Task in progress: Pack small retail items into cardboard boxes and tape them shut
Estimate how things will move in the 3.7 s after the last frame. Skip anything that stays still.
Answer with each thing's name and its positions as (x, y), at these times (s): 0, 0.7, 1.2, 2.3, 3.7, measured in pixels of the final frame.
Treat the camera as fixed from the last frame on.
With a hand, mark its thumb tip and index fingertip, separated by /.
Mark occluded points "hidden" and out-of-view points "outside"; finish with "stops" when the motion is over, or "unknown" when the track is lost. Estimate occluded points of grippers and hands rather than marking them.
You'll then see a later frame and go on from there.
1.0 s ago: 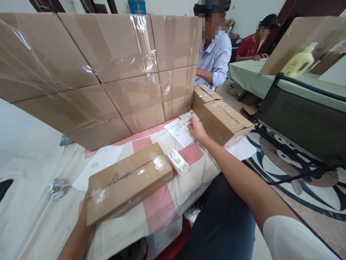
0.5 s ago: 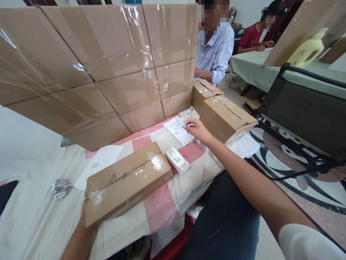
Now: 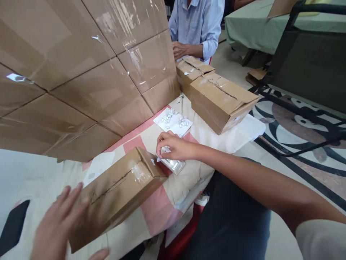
taped brown cardboard box: (116, 195) (120, 193) (118, 194) hidden (114, 203)
small white label sticker: (159, 159) (151, 177) (150, 179) (148, 175) hidden
left hand: (112, 226)/(97, 188) (106, 215)/(103, 188) (106, 215)/(104, 187) unknown
right hand: (160, 157)/(159, 158) (153, 179)/(153, 178) (151, 180)/(153, 177) (158, 206)/(148, 176) (142, 236)/(133, 167)

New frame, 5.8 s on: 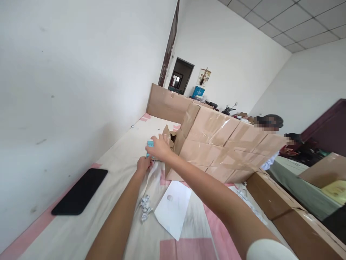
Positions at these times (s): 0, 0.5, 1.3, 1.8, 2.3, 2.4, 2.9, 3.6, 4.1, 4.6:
brown cardboard box with torn flaps: (169, 139) (161, 139) (244, 214) outside outside outside outside outside outside outside
blue and yellow snack bag: (150, 147) (150, 151) outside outside outside outside outside outside outside outside
left hand: (154, 154)/(152, 156) (144, 148)/(145, 148) outside/(123, 248) outside unknown
right hand: (147, 148)/(151, 141) (149, 143)/(153, 142) (265, 250)/(282, 250) outside outside outside outside outside outside outside

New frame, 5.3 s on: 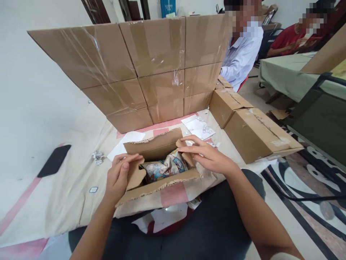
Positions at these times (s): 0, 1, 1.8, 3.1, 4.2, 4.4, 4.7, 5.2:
brown cardboard box with torn flaps: (159, 168) (156, 158) (146, 160) stops
strip of clear tape: hidden hidden hidden hidden (201, 161) (201, 162) (201, 162) (193, 173)
left hand: (129, 163)/(136, 154) (159, 171)/(161, 155) (213, 175)/(218, 172) (205, 173)/(204, 161) (203, 172)/(201, 163) (204, 173)/(202, 163) (204, 171)/(202, 163) (198, 180)/(200, 172)
right hand: (193, 157)/(177, 150) (199, 139)/(197, 141) (193, 150)/(200, 157) (202, 151)/(211, 160) (204, 159)/(212, 169) (204, 160)/(212, 170) (205, 159)/(214, 172) (201, 182)/(205, 189)

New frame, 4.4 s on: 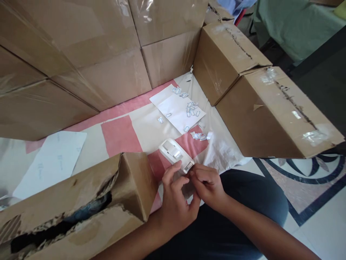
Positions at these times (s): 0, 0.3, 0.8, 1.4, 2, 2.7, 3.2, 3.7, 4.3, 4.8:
brown cardboard box with torn flaps: (75, 215) (75, 215) (75, 215) (75, 215) (62, 228) (84, 205) (82, 208) (78, 214) (42, 239) (42, 239)
strip of clear tape: (188, 190) (187, 195) outside outside hidden outside outside outside outside outside
left hand: (192, 189)/(189, 180) (193, 193)/(190, 182) (186, 241)/(189, 228) outside unknown
right hand: (192, 173)/(205, 189) (194, 178)/(209, 193) outside outside outside/(50, 228) (85, 226)/(79, 179) (87, 223)/(82, 177) (90, 213)/(87, 174) (208, 125)/(200, 120) (187, 131)/(183, 133)

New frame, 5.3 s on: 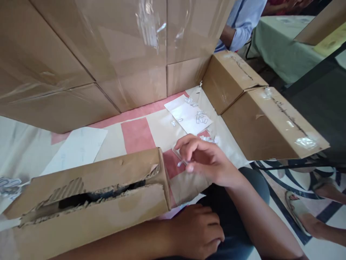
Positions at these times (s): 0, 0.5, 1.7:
brown cardboard box with torn flaps: (89, 206) (89, 206) (70, 223)
strip of clear tape: (10, 225) (10, 225) outside
small white label sticker: (181, 163) (170, 181) (145, 212)
right hand: (184, 164)/(189, 161) (169, 183)/(176, 179) (147, 231)/(138, 175)

